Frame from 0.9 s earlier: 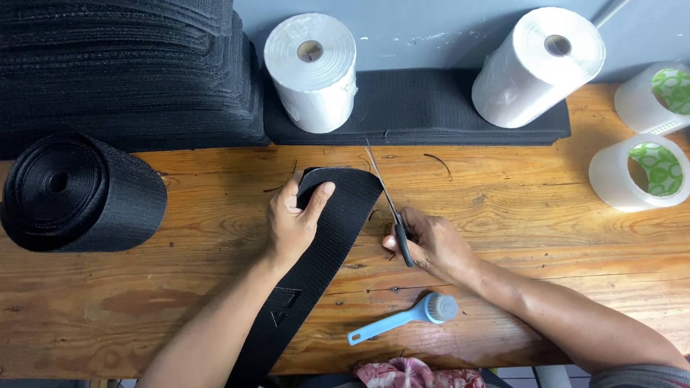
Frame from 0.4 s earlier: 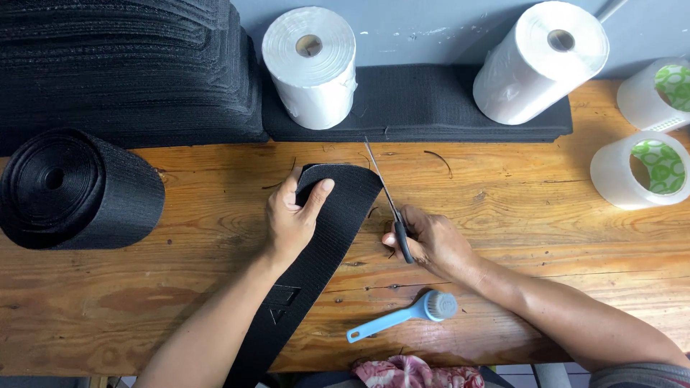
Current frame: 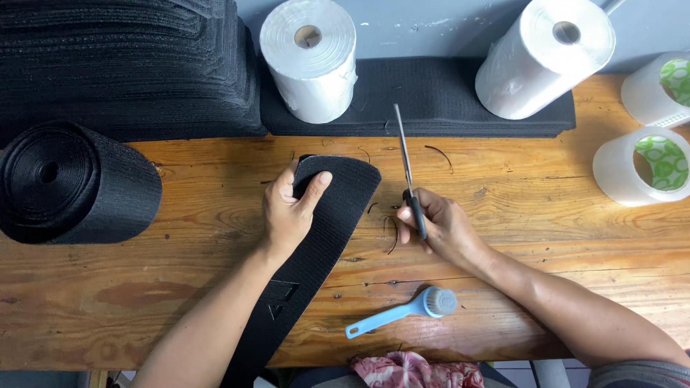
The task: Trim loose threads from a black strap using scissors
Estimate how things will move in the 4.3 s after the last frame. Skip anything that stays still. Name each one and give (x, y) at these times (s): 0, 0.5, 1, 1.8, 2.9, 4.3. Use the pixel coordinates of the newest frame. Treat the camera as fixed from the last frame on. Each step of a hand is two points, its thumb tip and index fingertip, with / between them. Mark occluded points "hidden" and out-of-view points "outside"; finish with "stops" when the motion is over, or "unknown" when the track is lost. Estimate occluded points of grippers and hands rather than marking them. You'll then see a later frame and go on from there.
black-handled scissors: (411, 184) (412, 176) (414, 178) (399, 172) (394, 162) (430, 174)
left hand: (325, 173)/(322, 172) (330, 177)/(326, 175) (332, 179)/(327, 174) (342, 176)/(335, 169) (318, 166)/(330, 164) (341, 176)/(333, 173)
right hand: (398, 210)/(404, 220) (403, 201)/(414, 198) (430, 200)/(441, 184) (382, 201)/(388, 201) (375, 193)/(388, 193) (452, 186)/(461, 173)

